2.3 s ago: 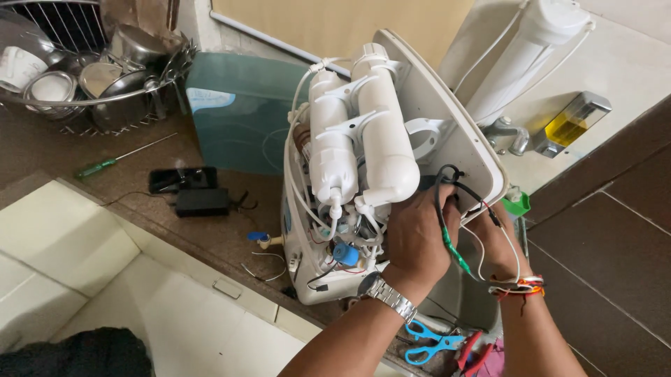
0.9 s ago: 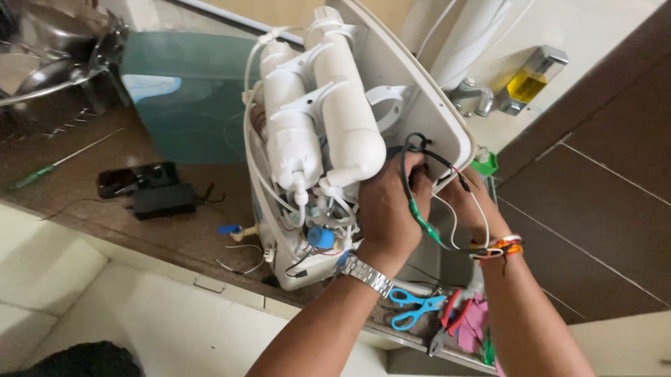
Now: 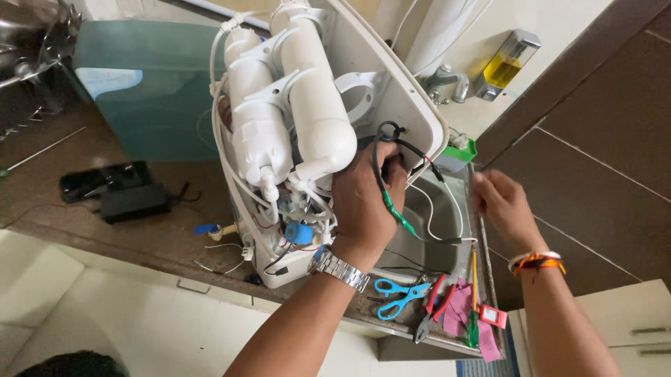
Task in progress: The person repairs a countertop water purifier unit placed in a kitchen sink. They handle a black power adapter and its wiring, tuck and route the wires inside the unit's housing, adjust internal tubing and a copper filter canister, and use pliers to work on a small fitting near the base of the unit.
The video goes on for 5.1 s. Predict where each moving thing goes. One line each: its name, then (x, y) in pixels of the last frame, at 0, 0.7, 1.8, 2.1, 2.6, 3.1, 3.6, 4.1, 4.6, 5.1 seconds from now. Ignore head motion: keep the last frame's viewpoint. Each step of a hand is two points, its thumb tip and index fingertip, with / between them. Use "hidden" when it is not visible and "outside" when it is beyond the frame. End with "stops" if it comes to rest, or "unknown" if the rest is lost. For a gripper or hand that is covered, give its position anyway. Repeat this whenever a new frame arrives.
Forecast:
long yellow screwdriver with green handle: (474, 293) (482, 290) (590, 188) (611, 180) (586, 154) (591, 165) (596, 159) (577, 154) (594, 143) (605, 138)
black and white cable bundle with green tape: (392, 207) (394, 205) (385, 204) (381, 215) (382, 214) (383, 217) (387, 214) (384, 209) (390, 213) (396, 215)
left hand: (396, 162)/(397, 151) (398, 158)/(398, 146) (405, 157)/(403, 145) (399, 166)/(398, 157) (398, 166)/(399, 153) (400, 166)/(397, 155) (402, 167)/(401, 155) (403, 164)/(398, 154) (406, 164)/(403, 154) (411, 166)/(408, 156)
right hand: (475, 184)/(470, 196) (484, 302)/(490, 296) (506, 187)/(501, 173) (494, 172)/(492, 161) (479, 144)/(480, 140) (471, 153)/(471, 153) (467, 149)/(465, 137) (455, 149)/(455, 139) (454, 144)/(457, 133) (457, 144)/(454, 131)

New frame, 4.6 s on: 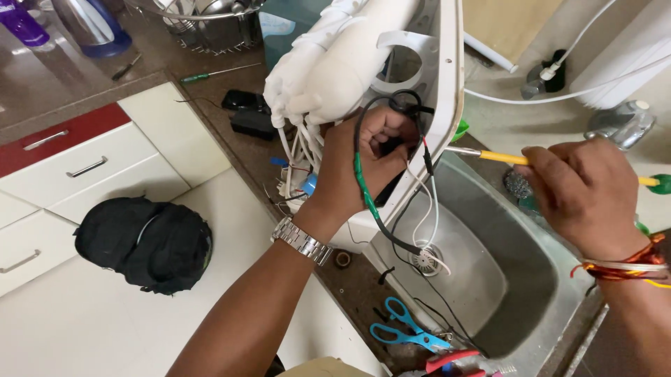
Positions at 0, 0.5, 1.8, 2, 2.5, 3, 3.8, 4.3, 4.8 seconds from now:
long yellow screwdriver with green handle: (582, 171) (590, 164) (574, 172) (599, 167) (630, 201) (601, 241) (471, 348) outside outside
black and white cable bundle with green tape: (363, 186) (364, 191) (362, 185) (351, 174) (349, 167) (352, 164) (338, 154) (322, 2) outside
left hand: (411, 148)/(411, 134) (411, 150)/(412, 136) (406, 148)/(408, 135) (405, 143)/(404, 134) (406, 143)/(401, 134) (403, 144)/(399, 135) (330, 164)/(353, 141) outside outside
right hand: (519, 174)/(530, 161) (515, 171)/(524, 154) (483, 166)/(485, 161) (476, 154)/(488, 148) (464, 167)/(485, 160) (461, 180)/(476, 190) (530, 342)/(528, 350) outside outside

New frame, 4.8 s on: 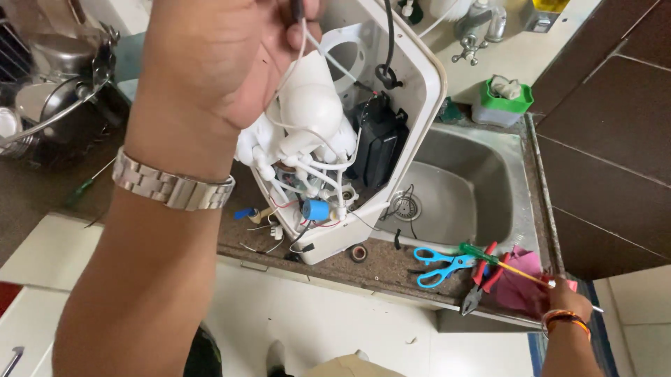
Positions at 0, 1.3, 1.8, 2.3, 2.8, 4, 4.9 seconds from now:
long yellow screwdriver with green handle: (524, 275) (483, 265) stops
black and white cable bundle with green tape: (304, 21) (315, 67) (341, 7) outside (400, 85) (341, 24) (354, 50)
left hand: outside (271, 56)/(304, 31) (301, 189)/(285, 136) (349, 55)/(326, 13) (376, 105)/(373, 73) (305, 72)/(338, 24) (363, 58)/(365, 44)
right hand: (555, 276)/(548, 286) (326, 130)/(404, 0) (338, 21)/(337, 26) (403, 9)/outside (363, 112)/(379, 25) (366, 28)/(370, 18) (338, 108)/(337, 72)

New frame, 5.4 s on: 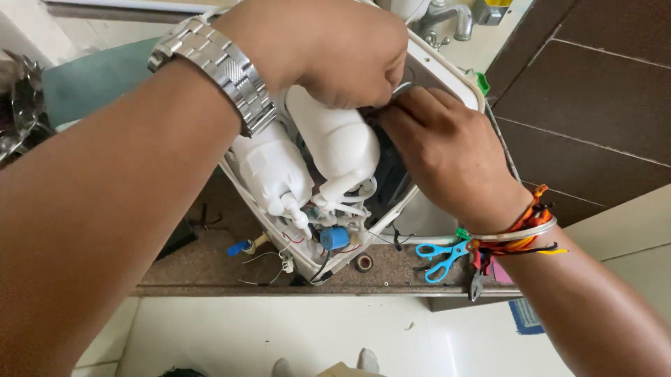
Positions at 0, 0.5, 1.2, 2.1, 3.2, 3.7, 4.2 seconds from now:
black and white cable bundle with green tape: (396, 92) (395, 120) (405, 110) (411, 111) (405, 103) (416, 102) (379, 109)
left hand: (363, 96)/(352, 100) (366, 101)/(366, 109) (359, 123)/(366, 115) (391, 99)/(398, 83) (376, 91)/(378, 93) (372, 105)/(377, 103) (231, 127)/(203, 68)
right hand: (399, 131)/(386, 116) (377, 184)/(378, 163) (371, 164)/(372, 147) (384, 168)/(401, 130) (381, 190)/(374, 168) (391, 190)/(394, 192) (443, 171)/(451, 137)

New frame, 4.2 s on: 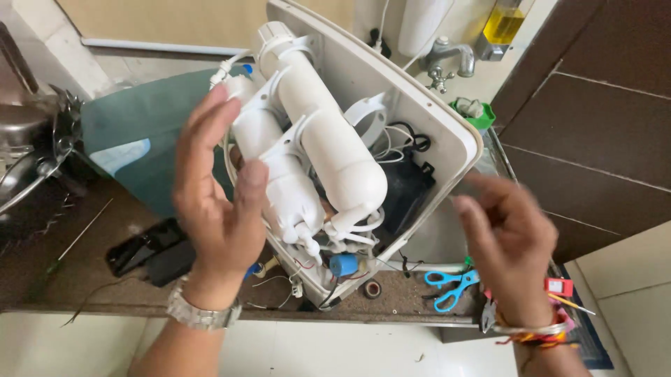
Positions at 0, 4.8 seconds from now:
right hand: (457, 202)/(463, 171) (350, 287)/(360, 257)

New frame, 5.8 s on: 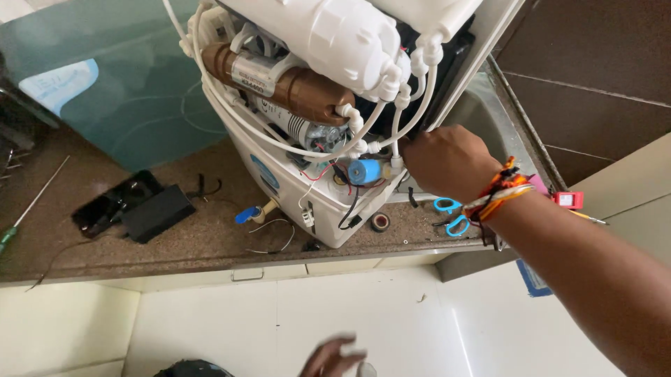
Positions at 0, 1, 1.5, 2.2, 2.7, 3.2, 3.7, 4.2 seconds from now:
thin black wire: (407, 178) (413, 157) (428, 149) (418, 180) (411, 179) (398, 192) (398, 201) (413, 182)
left hand: outside/(339, 347) (388, 253)/(362, 215) (431, 187)/(415, 162) (432, 213)/(445, 225) (405, 219)/(419, 236) (388, 234)/(398, 250) (392, 247)/(391, 263) (360, 214)/(345, 192)
right hand: (421, 157)/(411, 142) (433, 157)/(415, 142) (438, 170)/(428, 157) (420, 179)/(405, 180) (420, 184)/(421, 196) (404, 218)/(390, 219) (398, 237)/(392, 246) (477, 215)/(472, 220)

